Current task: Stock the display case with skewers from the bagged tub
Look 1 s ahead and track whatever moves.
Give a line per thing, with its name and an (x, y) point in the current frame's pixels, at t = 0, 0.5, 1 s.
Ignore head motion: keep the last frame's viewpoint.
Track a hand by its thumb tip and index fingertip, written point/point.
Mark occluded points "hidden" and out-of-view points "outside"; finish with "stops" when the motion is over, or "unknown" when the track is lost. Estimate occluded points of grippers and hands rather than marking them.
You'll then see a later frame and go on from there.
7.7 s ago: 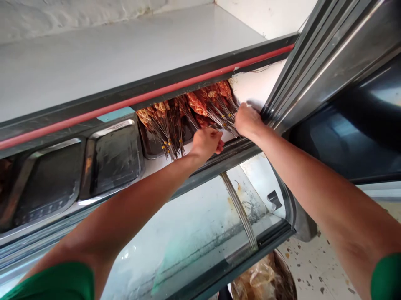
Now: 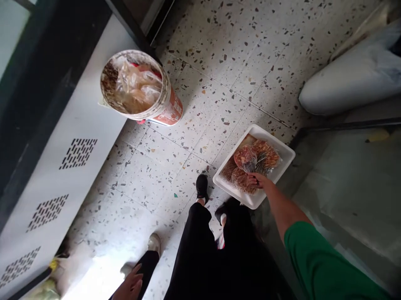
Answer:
right hand: (247, 172)/(246, 175) (250, 176)/(251, 177) (253, 178)/(259, 180)

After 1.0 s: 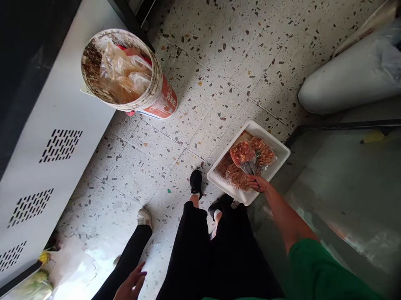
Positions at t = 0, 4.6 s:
right hand: (247, 176)/(253, 178) (246, 184)/(245, 185)

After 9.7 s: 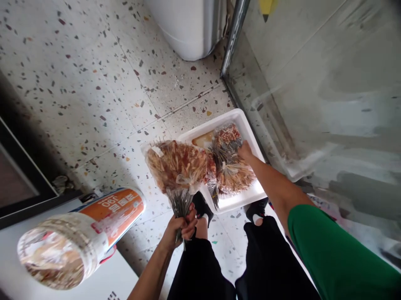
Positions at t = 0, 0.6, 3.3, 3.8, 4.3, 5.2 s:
large bagged bundle of pale meat skewers: (179, 168) (153, 179) hidden hidden (169, 217) (195, 163)
left hand: (188, 228)/(189, 214) (163, 243)/(169, 227) unknown

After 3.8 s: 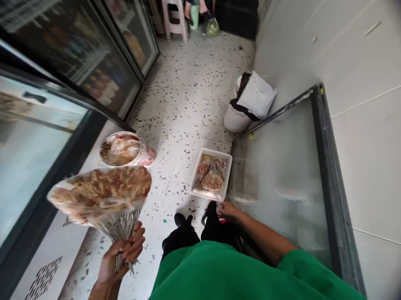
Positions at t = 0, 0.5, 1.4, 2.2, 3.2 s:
large bagged bundle of pale meat skewers: (103, 196) (197, 160) (206, 158) (204, 158) (203, 156)
left hand: (132, 246)/(132, 231) (200, 182)/(199, 181) (204, 175)/(201, 173) (203, 175)/(200, 174) (200, 174)/(199, 172)
right hand: (219, 210)/(218, 206) (223, 172)/(226, 171) (218, 169)/(219, 168) (220, 174)/(222, 172) (209, 175)/(211, 173)

